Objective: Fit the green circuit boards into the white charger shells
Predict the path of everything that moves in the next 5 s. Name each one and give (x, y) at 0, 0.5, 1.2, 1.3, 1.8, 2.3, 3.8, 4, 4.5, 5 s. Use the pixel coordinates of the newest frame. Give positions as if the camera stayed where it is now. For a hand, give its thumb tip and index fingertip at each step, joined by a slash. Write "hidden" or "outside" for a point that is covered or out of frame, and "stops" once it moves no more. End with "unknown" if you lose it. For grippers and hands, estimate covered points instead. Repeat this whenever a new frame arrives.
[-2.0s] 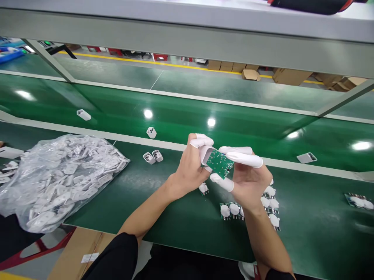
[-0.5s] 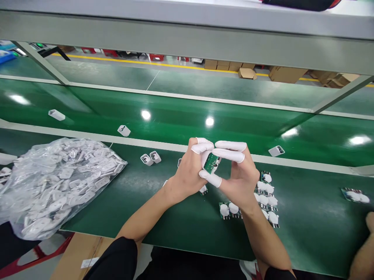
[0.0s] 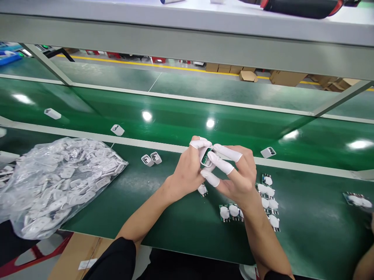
white charger shell: (206, 157) (205, 156) (219, 157) (217, 157) (203, 150) (187, 131) (146, 139) stops
white charger shell: hidden hidden hidden hidden (166, 188) (166, 188) (163, 197) (161, 205) (209, 165) (204, 170)
green circuit board: (202, 190) (202, 190) (202, 190) (202, 190) (202, 190) (202, 190) (199, 196) (197, 193) (247, 150) (229, 186)
left hand: (214, 162)/(211, 149) (219, 156)/(205, 149) (221, 165)/(210, 156) (219, 162)/(208, 154) (205, 149)/(200, 143) (189, 136)/(186, 128) (171, 195)/(171, 185) (169, 199)/(170, 185) (225, 178)/(210, 155) (216, 173)/(207, 161)
right hand: (205, 167)/(208, 157) (205, 174)/(208, 144) (223, 159)/(223, 140) (219, 162)/(219, 143) (195, 162)/(208, 137) (244, 139)/(261, 121) (200, 201)/(199, 191) (197, 196)/(194, 178) (248, 155)/(242, 137) (220, 197)/(242, 173)

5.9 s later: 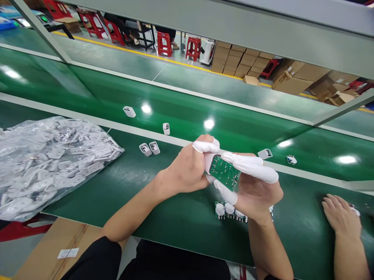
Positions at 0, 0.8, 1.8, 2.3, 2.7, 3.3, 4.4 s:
white charger shell: (209, 162) (211, 163) (211, 156) (241, 148) (231, 157) (233, 156) (189, 138)
green circuit board: (225, 173) (223, 172) (220, 155) hidden hidden hidden hidden
left hand: (223, 168)/(222, 153) (220, 167)/(223, 153) (217, 173)/(217, 149) (231, 172)/(230, 153) (231, 164)/(219, 157) (230, 163)/(224, 159) (171, 120)/(168, 121)
right hand: (213, 181)/(242, 164) (214, 180)/(236, 162) (215, 166)/(221, 154) (249, 141)/(231, 137) (229, 142)/(221, 151) (233, 144)/(226, 147) (220, 143)/(226, 140)

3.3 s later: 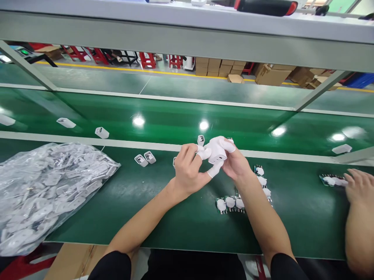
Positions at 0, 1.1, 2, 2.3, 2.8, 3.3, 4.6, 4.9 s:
white charger shell: (217, 151) (148, 147) stops
white charger shell: (177, 162) (177, 162) (177, 162) (177, 162) (177, 162) (177, 162) (197, 197) (193, 199)
green circuit board: (256, 144) (256, 144) (210, 132) (236, 154) (242, 187) (218, 188) (211, 181) (211, 181)
green circuit board: (221, 205) (221, 205) (221, 205) (221, 205) (219, 201) (218, 203) (206, 192) (204, 198)
left hand: (217, 158)/(210, 155) (153, 128)/(152, 130) (160, 138)/(162, 139) (224, 209)/(221, 192) (219, 211)/(217, 199) (181, 166)/(173, 155) (201, 197)/(198, 195) (206, 210)/(200, 189)
right hand: (217, 140)/(213, 144) (212, 142)/(218, 138) (207, 127)/(209, 128) (241, 136)/(236, 146) (236, 170)/(234, 162) (214, 182)/(220, 180) (209, 194)/(211, 197) (204, 208)/(202, 192)

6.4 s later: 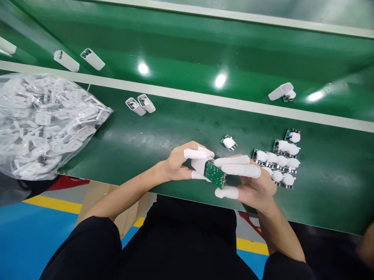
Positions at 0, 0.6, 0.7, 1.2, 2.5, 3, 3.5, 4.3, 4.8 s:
white charger shell: (201, 166) (201, 166) (201, 167) (204, 166) (208, 140) (200, 139) (168, 136) (115, 131) (115, 131)
green circuit board: (215, 174) (215, 174) (214, 174) (208, 167) hidden hidden hidden hidden hidden
white charger shell: (280, 91) (280, 91) (280, 91) (280, 91) (280, 91) (280, 91) (280, 91) (163, 70) (95, 21)
left hand: (209, 182)/(212, 157) (209, 180)/(208, 163) (210, 181)/(208, 163) (211, 185)/(213, 160) (210, 122)/(206, 132) (204, 123)/(202, 132) unknown
right hand: (215, 192)/(224, 168) (213, 192)/(221, 166) (212, 190)/(220, 165) (210, 187)/(219, 168) (227, 156)/(226, 150) (224, 156)/(222, 151) (223, 154)/(221, 151) (161, 74)/(170, 66) (90, 2)/(128, 37)

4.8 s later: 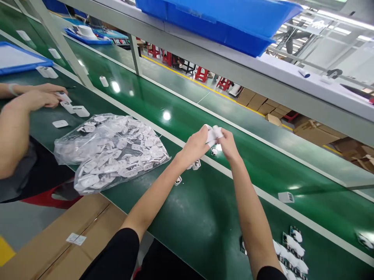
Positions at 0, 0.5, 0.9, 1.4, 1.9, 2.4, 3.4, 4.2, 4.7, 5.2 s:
white charger shell: (212, 135) (182, 113) hidden hidden hidden (341, 202) (326, 201) (324, 200) (336, 199) hidden
green circuit board: (216, 150) (208, 145) (239, 164) (252, 181) (275, 195) (253, 204) (243, 201) (235, 184) (235, 176) hidden
left hand: (212, 142)/(210, 133) (199, 115)/(195, 114) (245, 174)/(230, 160) (275, 198)/(247, 179) (269, 202)/(249, 185) (251, 193)/(245, 189) (254, 192)/(247, 190) (265, 207)/(248, 187) (256, 204)/(249, 180) (270, 197)/(258, 172)
right hand: (212, 129)/(213, 138) (203, 142)/(206, 141) (243, 152)/(231, 152) (281, 196)/(265, 173) (286, 207)/(299, 194) (253, 216)/(287, 200) (247, 210)/(275, 196) (243, 204)/(279, 190) (242, 197)/(258, 182) (277, 179)/(269, 173)

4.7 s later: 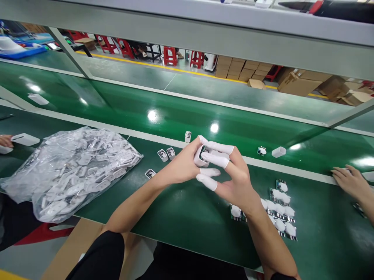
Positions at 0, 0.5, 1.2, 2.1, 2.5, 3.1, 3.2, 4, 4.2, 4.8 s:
white charger shell: (202, 156) hidden hidden (183, 133) (182, 127) stops
white charger shell: (279, 152) (279, 152) (279, 152) (279, 152) (237, 142) (201, 134) (208, 132) (248, 162) (242, 167) (237, 168)
green circuit board: (262, 151) (262, 151) (262, 151) (262, 151) (275, 149) (310, 143) hidden (301, 159) (263, 178) (245, 183)
left hand: (217, 177)/(209, 154) (218, 167)/(210, 144) (213, 155)/(207, 145) outside/(13, 118) (4, 107)/(60, 129) (196, 124)/(189, 122) (208, 128)/(200, 125) (249, 168)/(245, 156) (241, 171)/(244, 161) (238, 172)/(237, 165)
right hand: (200, 175)/(202, 156) (230, 145)/(226, 140) (237, 141)/(229, 138) (201, 134)/(201, 129) unknown

